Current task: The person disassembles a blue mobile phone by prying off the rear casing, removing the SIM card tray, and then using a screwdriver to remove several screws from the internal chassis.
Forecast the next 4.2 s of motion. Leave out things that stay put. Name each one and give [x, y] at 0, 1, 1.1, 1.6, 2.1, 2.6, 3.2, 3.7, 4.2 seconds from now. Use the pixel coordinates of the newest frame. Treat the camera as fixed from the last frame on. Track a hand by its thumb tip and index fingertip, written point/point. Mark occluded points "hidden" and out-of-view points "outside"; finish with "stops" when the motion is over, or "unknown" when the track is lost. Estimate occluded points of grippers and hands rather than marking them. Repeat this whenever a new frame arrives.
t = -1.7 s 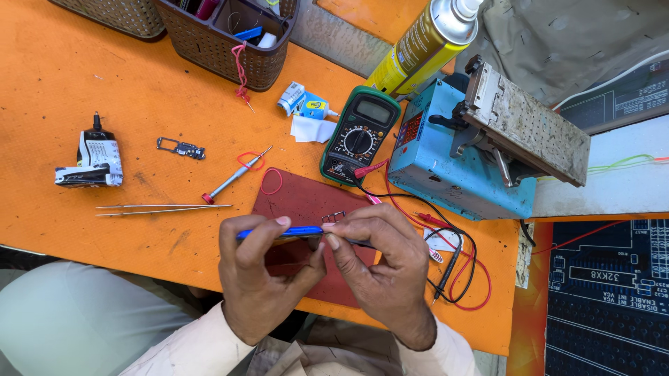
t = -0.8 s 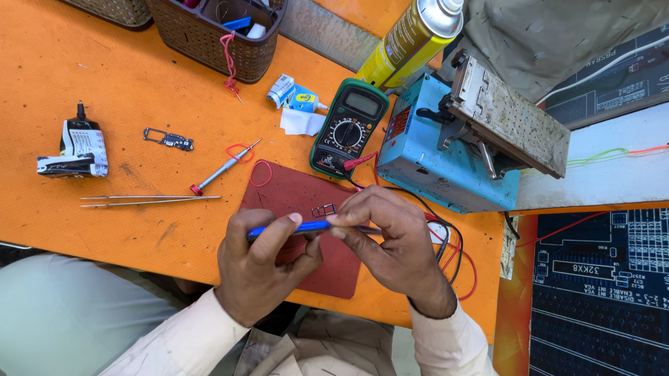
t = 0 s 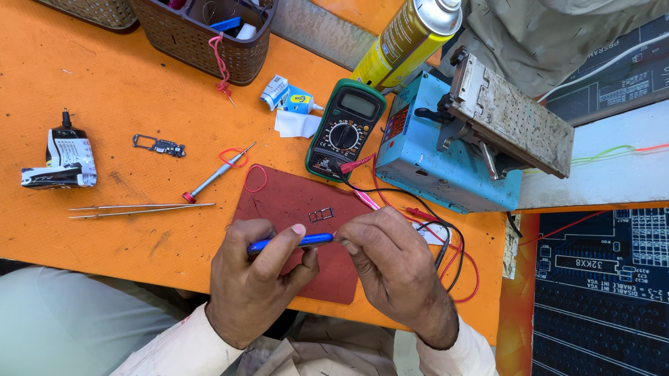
phone body with black internal chassis: [291, 247] [298, 245] [299, 244] [309, 241] [311, 249] [326, 249] [332, 260] [333, 266] [334, 272]
blue phone rear casing: [295, 241] [304, 238] [306, 238] [309, 236] [311, 242] [329, 231] [332, 245] [331, 258] [334, 268]
left hand: [308, 250]/[295, 229] [316, 238]/[316, 231] [316, 239]/[317, 230] [316, 244]/[302, 223] [312, 260]/[298, 197] [309, 275]/[329, 210] [311, 273]/[331, 228] [311, 272]/[329, 240] [304, 274]/[322, 249]
right hand: [341, 240]/[344, 231] [347, 233]/[344, 218] [347, 231]/[346, 215] [357, 242]/[354, 232] [365, 255]/[365, 241] [362, 272]/[358, 229] [369, 268]/[362, 241] [386, 281]/[381, 267] [382, 289]/[379, 277]

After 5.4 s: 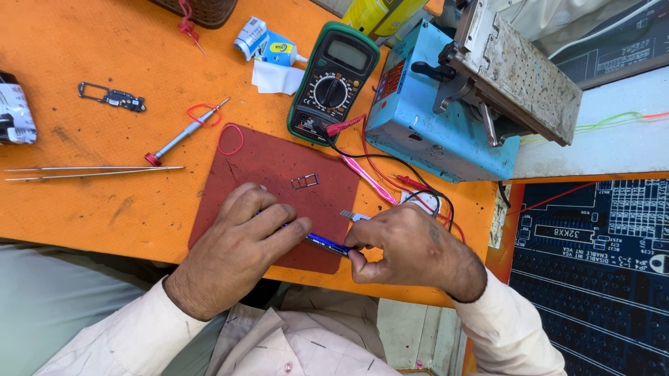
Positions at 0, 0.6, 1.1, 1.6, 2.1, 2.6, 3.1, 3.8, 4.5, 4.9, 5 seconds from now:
phone body with black internal chassis: [317, 243] [279, 230] [279, 232] [275, 247] [272, 237] [249, 215] [255, 233] [249, 228] [250, 230] [268, 225] [269, 223]
blue phone rear casing: [317, 239] [284, 221] [291, 225] [285, 245] [291, 237] [280, 211] [281, 210] [282, 192] [340, 166] [359, 163] [343, 166]
left hand: [283, 249]/[304, 222] [265, 243]/[251, 192] [281, 266]/[247, 189] [282, 260]/[243, 207] [283, 259]/[249, 197] [262, 249]/[230, 178] [232, 254]/[215, 183] [199, 253]/[194, 196] [210, 262]/[211, 184] [229, 256]/[231, 181] [231, 254]/[233, 176]
right hand: [357, 258]/[354, 246] [291, 277]/[288, 187] [305, 274]/[301, 222] [240, 227]/[251, 231] [256, 200]/[268, 218] [282, 263]/[260, 188] [310, 259]/[302, 203] [327, 212]/[312, 193] [396, 191]/[381, 177] [425, 189]/[407, 170] [413, 182]/[396, 168]

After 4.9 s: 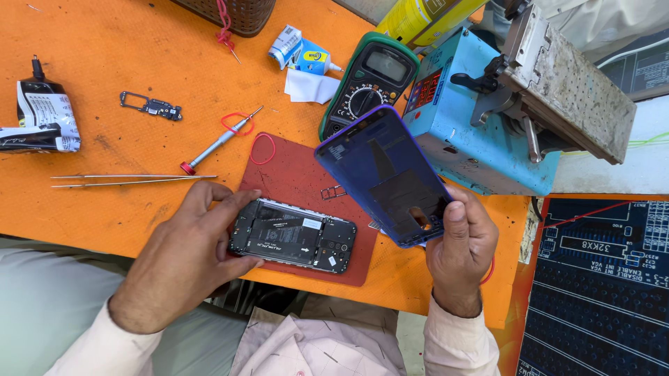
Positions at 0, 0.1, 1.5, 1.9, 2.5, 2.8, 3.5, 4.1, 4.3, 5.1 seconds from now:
phone body with black internal chassis: [293, 236] [294, 235] [291, 234] [291, 234] [291, 234] [291, 234] [287, 232] [277, 231] [272, 227] [271, 226]
blue phone rear casing: [386, 175] [369, 178] [241, 169] [251, 160] [311, 173] stops
silver screwdriver with red cap: [219, 141] [219, 141] [219, 141] [219, 141] [219, 141] [224, 142] [204, 132] [191, 176] [193, 163] [175, 188]
orange-red rubber band: [236, 123] [236, 123] [236, 123] [236, 123] [285, 114] [277, 113] stops
left hand: [254, 266]/[258, 191] [256, 265]/[260, 186] [226, 210]/[206, 129] [222, 200]/[221, 140] [295, 213]/[293, 155] [227, 169]/[224, 143] [196, 150]/[187, 137] [192, 168]/[177, 142] [209, 168]/[175, 122] [201, 200]/[154, 134]
right hand: [457, 207]/[437, 186] [445, 200]/[426, 183] [346, 204]/[347, 184] [345, 205]/[353, 193] [346, 193]/[352, 181] [372, 204]/[370, 196] [353, 255]/[357, 234] [344, 252]/[344, 232] [340, 250]/[344, 231] [336, 255]/[347, 236]

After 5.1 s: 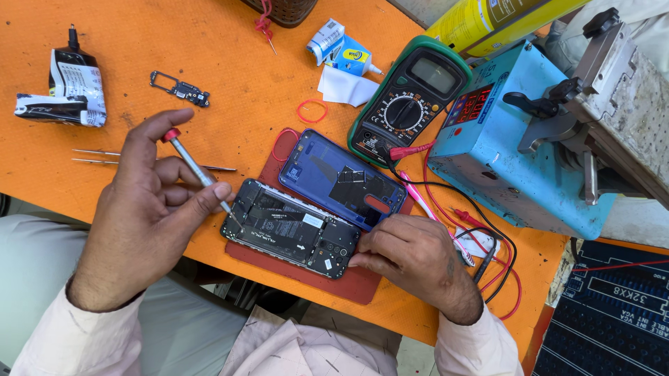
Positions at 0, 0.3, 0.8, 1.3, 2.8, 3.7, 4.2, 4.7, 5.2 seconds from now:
silver screwdriver with red cap: [199, 172] [198, 155] [323, 207] [324, 207] [358, 214] [354, 216] [350, 215] [353, 221] [337, 209]
left hand: [222, 191]/[184, 116] [230, 172]/[168, 103] [332, 221]/[325, 182] [329, 229]/[345, 195] [335, 241]/[379, 214] [331, 248]/[374, 221] [335, 238]/[376, 214] [332, 245]/[372, 221] [331, 223]/[342, 188]
right hand: [353, 266]/[367, 249] [352, 268]/[366, 247] [358, 240]/[372, 227] [360, 238]/[374, 226] [371, 221]/[380, 210] [368, 224]/[374, 215] [367, 222]/[374, 216] [367, 225]/[372, 217] [360, 225]/[370, 216]

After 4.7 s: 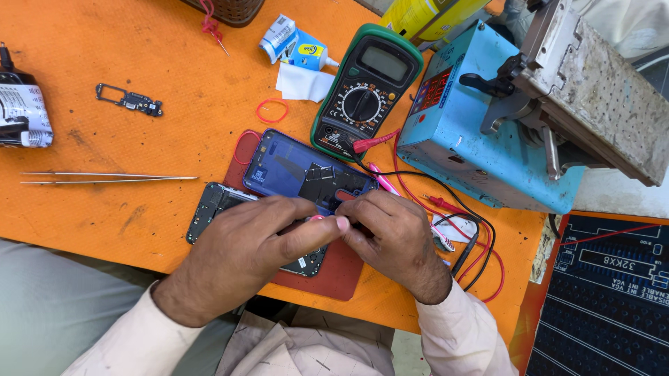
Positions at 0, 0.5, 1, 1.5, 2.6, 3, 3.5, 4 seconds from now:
silver screwdriver with red cap: [317, 218] [300, 208] [284, 197] [280, 217] [303, 239] [300, 232] [302, 240] [307, 243]
left hand: [301, 244]/[332, 217] [299, 222]/[298, 187] [301, 217]/[262, 166] [289, 236]/[271, 188] [298, 270]/[326, 241] [291, 262]/[321, 236] [291, 269]/[320, 246] [294, 271]/[321, 244]
right hand: [339, 221]/[343, 212] [332, 222]/[341, 211] [313, 227]/[323, 206] [322, 212]/[324, 200] [323, 214]/[318, 199] [330, 208]/[327, 193] [336, 199]/[334, 188] [335, 201]/[335, 190]

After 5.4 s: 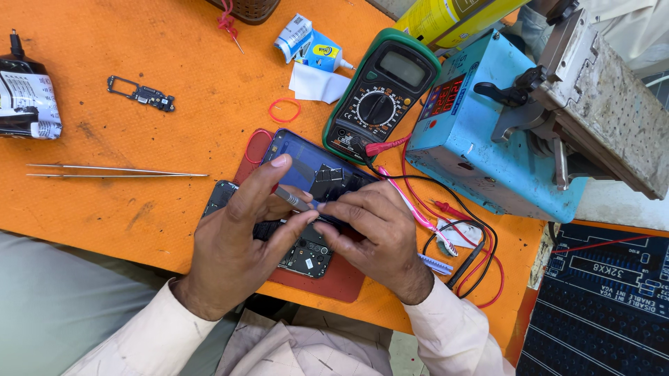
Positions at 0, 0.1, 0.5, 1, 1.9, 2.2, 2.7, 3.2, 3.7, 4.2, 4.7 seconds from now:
silver screwdriver with red cap: [296, 200] [296, 200] [292, 206] [302, 218] [341, 244] [349, 250] [346, 242] [336, 243] [311, 226] [287, 210] [310, 220]
left hand: [307, 217]/[277, 161] [308, 216]/[276, 162] [307, 220]/[276, 174] [321, 246]/[323, 207] [333, 264]/[373, 247] [334, 273]/[374, 255] [330, 265]/[370, 248] [328, 259]/[364, 241] [321, 244]/[323, 217] [304, 224]/[267, 178] [318, 236]/[299, 203]
right hand: [322, 226]/[327, 207] [323, 221]/[328, 207] [334, 205]/[330, 191] [339, 207]/[333, 190] [339, 202]/[339, 187] [340, 201]/[340, 188] [341, 204]/[339, 188] [343, 203]/[341, 190] [342, 206]/[342, 193] [321, 228]/[325, 214] [325, 212]/[321, 197]

